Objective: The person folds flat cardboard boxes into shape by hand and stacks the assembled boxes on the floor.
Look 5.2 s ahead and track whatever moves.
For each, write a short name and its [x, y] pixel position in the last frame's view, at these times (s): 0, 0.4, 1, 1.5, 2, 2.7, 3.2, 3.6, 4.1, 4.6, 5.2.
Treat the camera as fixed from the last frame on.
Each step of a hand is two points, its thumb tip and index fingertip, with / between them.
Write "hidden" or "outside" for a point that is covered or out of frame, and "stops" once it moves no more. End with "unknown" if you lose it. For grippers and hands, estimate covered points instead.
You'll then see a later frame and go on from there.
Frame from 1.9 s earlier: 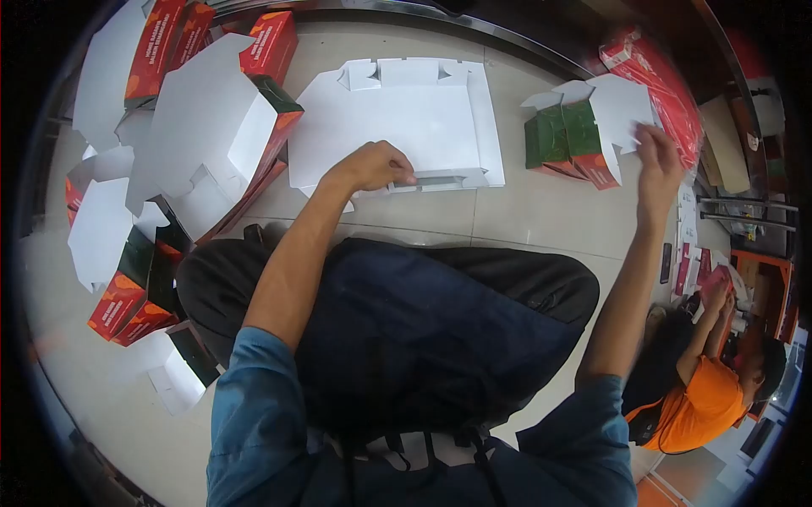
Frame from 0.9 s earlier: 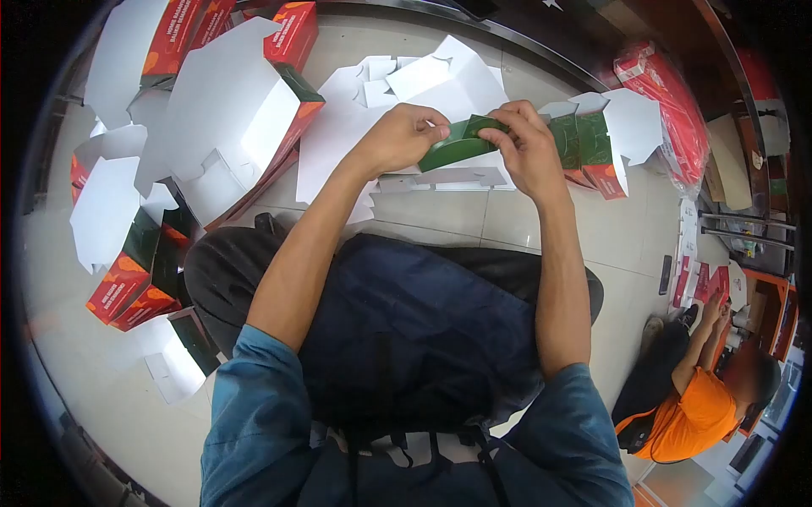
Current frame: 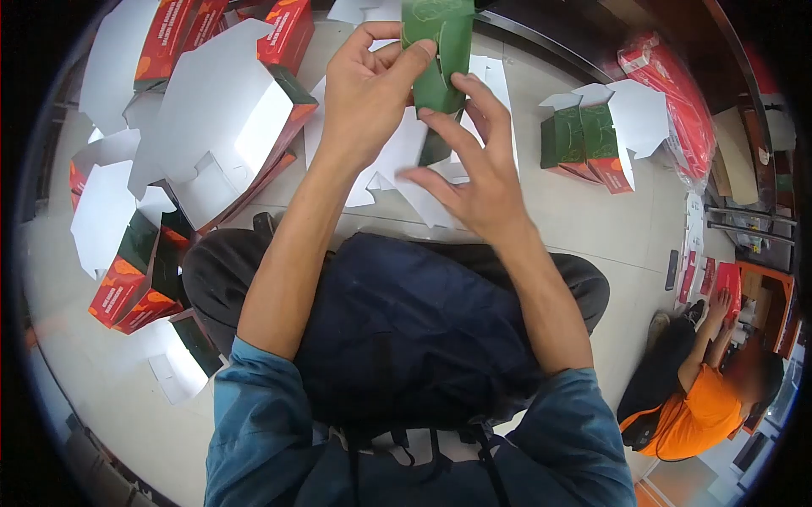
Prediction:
green and red cardboard box with white inside: [425, 95] [421, 87] [450, 115] [455, 134] [450, 112] [446, 129] [430, 141] [400, 101] [408, 97] [456, 109] [460, 108]
left hand: [429, 44]/[414, 33] [403, 26]/[412, 12] [446, 59]/[429, 42] [468, 76]/[447, 46] [471, 89]/[455, 67] [508, 229]/[512, 223] [441, 89]/[454, 90] [459, 94]/[466, 88] [461, 128]/[461, 92] [433, 104]/[447, 63] [422, 95]/[446, 60]
right hand: [407, 175]/[422, 112] [445, 200]/[455, 114] [444, 167]/[463, 114] [463, 143]/[504, 85] [460, 133]/[481, 115] [545, 111]/[570, 58] [518, 145]/[508, 97] [484, 151]/[472, 106] [514, 113]/[512, 105] [469, 115]/[479, 101] [462, 139]/[468, 111]

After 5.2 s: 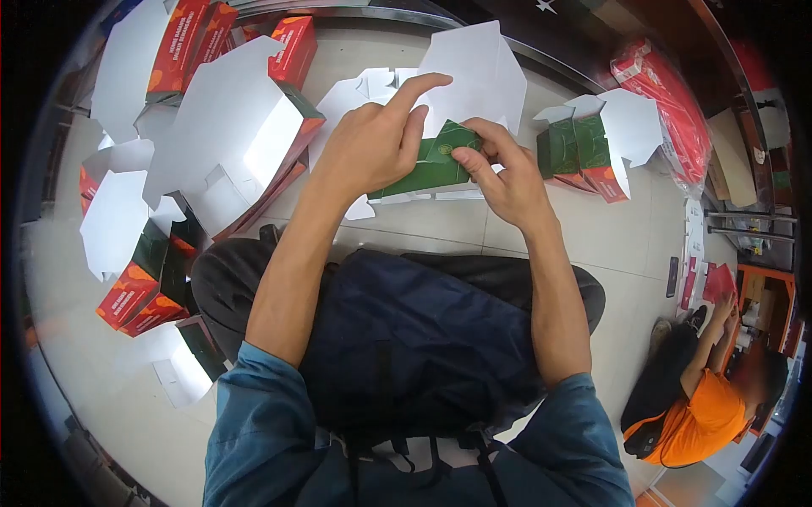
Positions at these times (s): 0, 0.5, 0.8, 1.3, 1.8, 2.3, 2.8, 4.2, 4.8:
green and red cardboard box with white inside: [450, 127] [446, 129] [445, 128] [435, 135] [450, 84] [647, 131] [643, 147] stops
green and red cardboard box with white inside: [349, 108] [349, 108] [349, 108] [349, 108] [349, 108] [349, 108] [431, 124] [456, 123] [446, 123]
left hand: [417, 115]/[439, 81] [432, 127]/[455, 101] [430, 128]/[449, 93] [441, 126]/[461, 97] [502, 180]/[519, 150] [447, 197]/[449, 173] [433, 191]/[430, 176] [448, 129]/[448, 134] [448, 131]/[447, 137]
right hand: [455, 155]/[461, 128] [448, 153]/[455, 135] [447, 148]/[459, 133] [432, 177]/[435, 149] [505, 133]/[506, 97] [645, 156]/[641, 152] [696, 167]/[696, 159] [501, 121]/[506, 112] [473, 138]/[476, 125]

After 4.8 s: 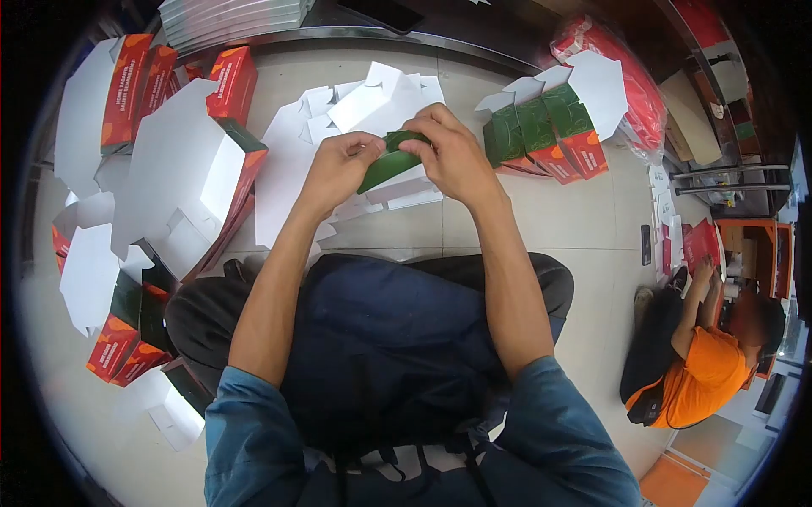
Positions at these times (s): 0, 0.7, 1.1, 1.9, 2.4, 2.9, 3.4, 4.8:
green and red cardboard box with white inside: [362, 139] [363, 151] [367, 152] [349, 124] [355, 133] [358, 127] [385, 167] [379, 131]
left hand: [383, 142]/[385, 148] [384, 161]/[387, 166] [382, 138]/[386, 138] [349, 97]/[337, 68] [348, 97]/[354, 81] [368, 108]/[370, 101] [355, 117]/[413, 133] [365, 151]/[376, 119]
right hand: [407, 145]/[409, 132] [403, 178]/[403, 165] [401, 136]/[410, 107] [374, 150]/[397, 93] [369, 168]/[370, 128] [378, 152]/[395, 100] [442, 151]/[410, 130] [400, 137]/[406, 120]

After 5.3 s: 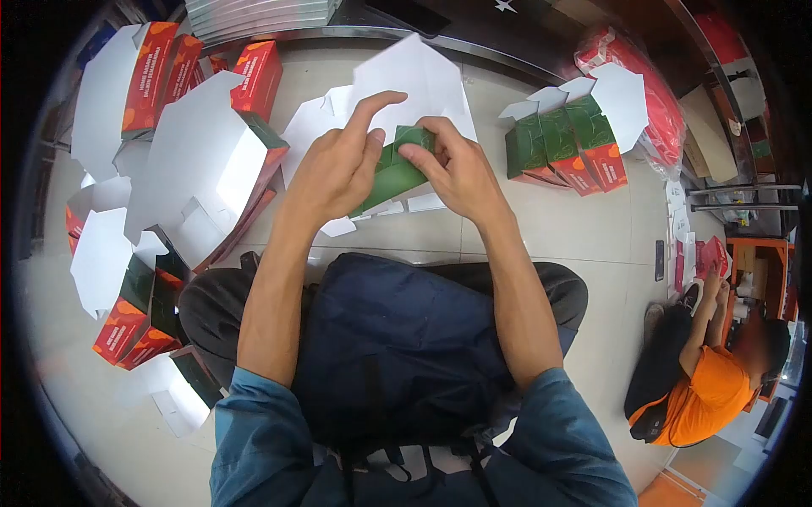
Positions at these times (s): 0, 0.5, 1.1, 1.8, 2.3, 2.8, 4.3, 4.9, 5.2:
green and red cardboard box with white inside: [403, 133] [390, 139] [625, 67] [627, 115] [629, 126] stops
green and red cardboard box with white inside: [317, 127] [317, 127] [317, 127] [393, 137] [389, 141] [400, 139] [403, 128] [408, 143] [407, 149]
left hand: [377, 135]/[395, 96] [374, 130]/[392, 98] [438, 195]/[449, 171] [404, 199]/[405, 188] [403, 190]/[404, 183] [408, 152]/[407, 155] [396, 108]/[386, 85] [396, 111]/[384, 94] [392, 112]/[380, 98]
right hand: [405, 152]/[419, 130] [393, 179]/[390, 143] [650, 116]/[651, 93] [655, 134]/[641, 135] [645, 119]/[640, 107] [470, 138]/[483, 123] [410, 168]/[429, 127] [409, 178]/[423, 140] [408, 182]/[420, 144]

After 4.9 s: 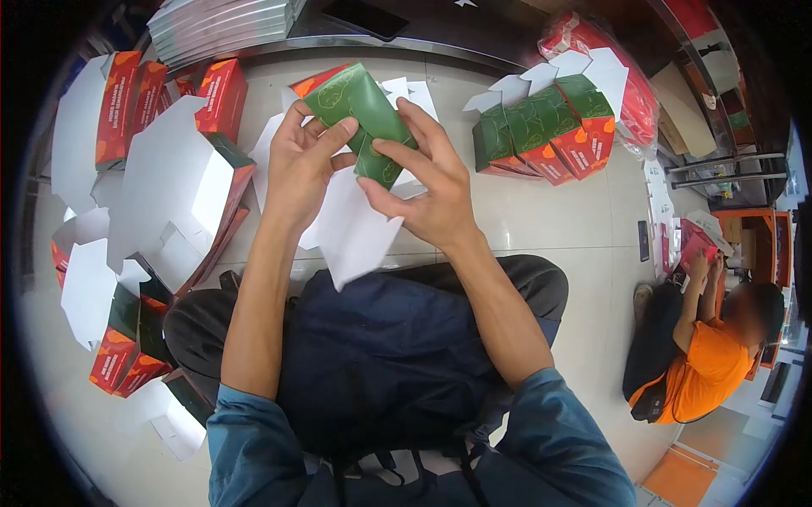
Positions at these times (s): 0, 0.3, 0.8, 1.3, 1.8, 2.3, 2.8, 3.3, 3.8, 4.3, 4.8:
green and red cardboard box with white inside: [355, 152] [356, 158] [359, 151] [363, 151] [365, 194] [331, 159] [317, 140] [334, 149] [369, 142] [368, 143] [368, 156]
left hand: [347, 120]/[336, 104] [344, 121]/[332, 109] [360, 127]/[348, 122] [355, 120]/[353, 121] [440, 246]/[455, 224] [353, 133]/[352, 108] [358, 131]/[350, 107] [362, 155]/[370, 129] [340, 143]/[347, 105] [340, 147]/[351, 102] [349, 163]/[376, 123]
right hand: [367, 186]/[375, 146] [366, 190]/[373, 150] [369, 176]/[377, 149] [371, 169]/[383, 141] [452, 154]/[438, 110] [404, 156]/[391, 126] [382, 170]/[376, 131] [401, 158]/[400, 143] [383, 161]/[391, 136] [367, 176]/[384, 149] [364, 193]/[369, 168]

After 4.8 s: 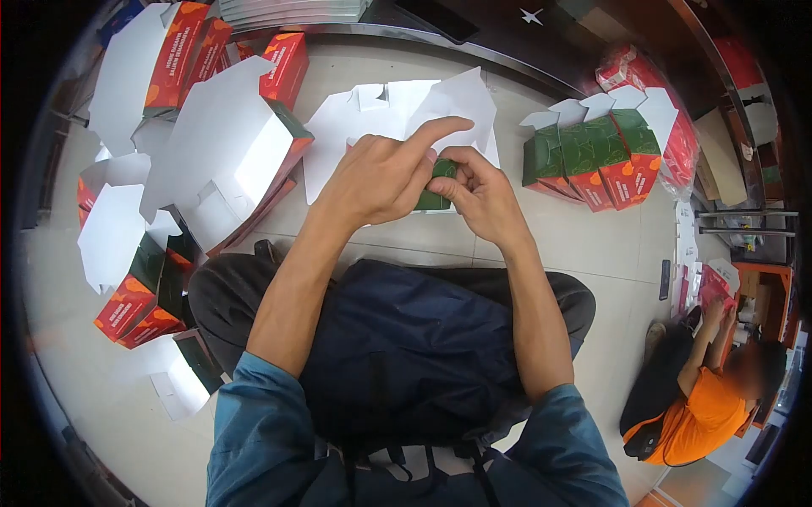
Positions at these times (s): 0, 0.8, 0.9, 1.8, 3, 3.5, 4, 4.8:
green and red cardboard box with white inside: [434, 152] [374, 120] [370, 112] [542, 84] [608, 248] stops
green and red cardboard box with white inside: [355, 124] [355, 124] [355, 124] [355, 124] [383, 143] [390, 140] [392, 138] [393, 156]
left hand: [423, 155]/[457, 122] [440, 164]/[453, 147] [396, 159]/[402, 147] [466, 193]/[469, 174] [408, 191]/[414, 188] [407, 205]/[412, 187] [414, 176]/[427, 170] [450, 190]/[459, 172]
right hand: [428, 187]/[435, 164] [459, 174]/[475, 153] [417, 185]/[434, 153] [551, 187]/[562, 185] [461, 209]/[473, 184] [470, 211]/[472, 190] [486, 165]/[482, 163] [505, 159]/[506, 153]

